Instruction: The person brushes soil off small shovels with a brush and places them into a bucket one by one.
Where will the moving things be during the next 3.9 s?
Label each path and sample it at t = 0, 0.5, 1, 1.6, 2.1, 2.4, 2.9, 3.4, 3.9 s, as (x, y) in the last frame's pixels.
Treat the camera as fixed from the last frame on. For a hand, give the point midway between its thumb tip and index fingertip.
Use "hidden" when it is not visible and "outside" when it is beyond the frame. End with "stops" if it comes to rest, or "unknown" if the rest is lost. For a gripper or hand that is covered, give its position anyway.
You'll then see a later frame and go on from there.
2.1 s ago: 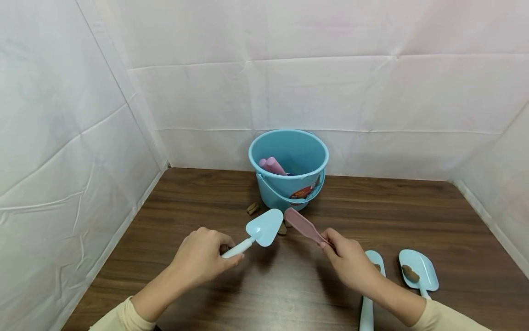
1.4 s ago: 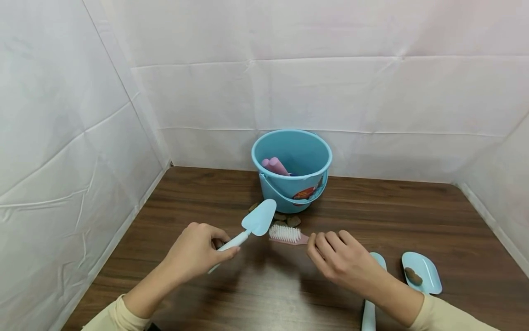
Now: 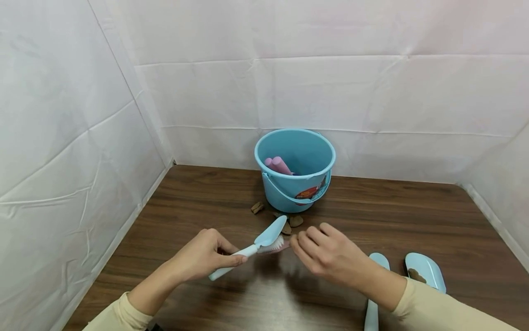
pink brush with white bristles: (282, 245) (290, 242) (301, 230) (283, 252) (307, 220) (283, 254) (309, 219) stops
light blue pointed shovel: (254, 247) (255, 245) (256, 248) (264, 243) (259, 244) (266, 242) (261, 248) (262, 246) (256, 235)
left hand: (249, 258) (250, 255) (251, 258) (256, 251) (253, 253) (259, 250) (254, 258) (254, 256) (248, 244)
right hand: (297, 238) (304, 236) (313, 227) (299, 245) (319, 221) (299, 247) (323, 218) stops

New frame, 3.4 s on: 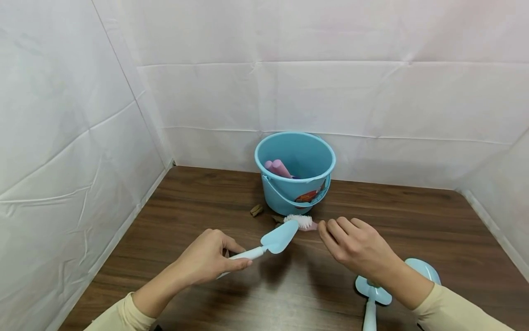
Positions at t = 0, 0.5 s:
light blue pointed shovel: (261, 249) (255, 237)
left hand: (253, 259) (247, 247)

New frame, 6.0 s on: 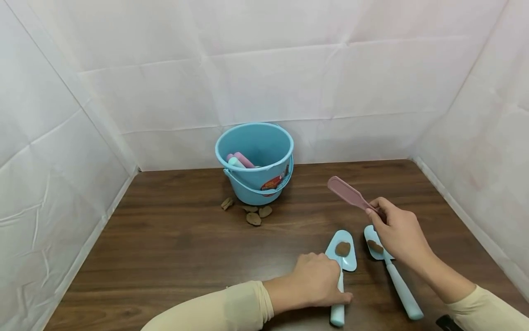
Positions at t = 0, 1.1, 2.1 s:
light blue triangular shovel: (340, 268) (324, 264) (297, 242)
left hand: (340, 289) (302, 263) (282, 244)

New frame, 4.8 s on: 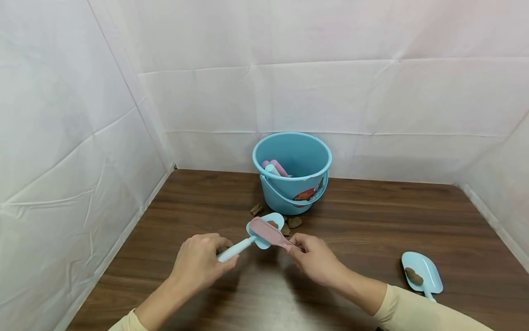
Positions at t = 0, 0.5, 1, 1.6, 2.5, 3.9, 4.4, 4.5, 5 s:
pink brush with white bristles: (275, 237) (263, 245) (276, 233) (278, 233) (283, 230) (297, 222) (292, 227) (292, 228) (276, 245)
right hand: (287, 247) (277, 257) (287, 246) (289, 244) (294, 241) (310, 235) (304, 231) (305, 231) (293, 243)

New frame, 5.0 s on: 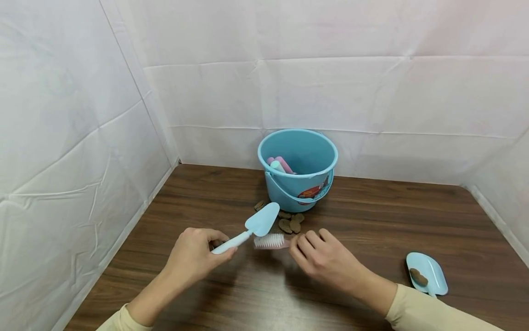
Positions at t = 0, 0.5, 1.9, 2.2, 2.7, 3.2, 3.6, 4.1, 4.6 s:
pink brush with white bristles: (280, 243) (270, 247) (277, 254) (285, 242) (275, 253) (299, 223) (298, 226) (297, 225) (306, 220)
light blue triangular shovel: (247, 234) (249, 243) (251, 244) (251, 247) (253, 246) (249, 251) (249, 249) (245, 246) (234, 222)
left hand: (236, 245) (239, 251) (241, 253) (241, 256) (241, 256) (237, 260) (236, 260) (233, 255) (224, 232)
right hand: (298, 241) (286, 241) (295, 243) (299, 236) (292, 243) (312, 222) (312, 223) (311, 223) (321, 219)

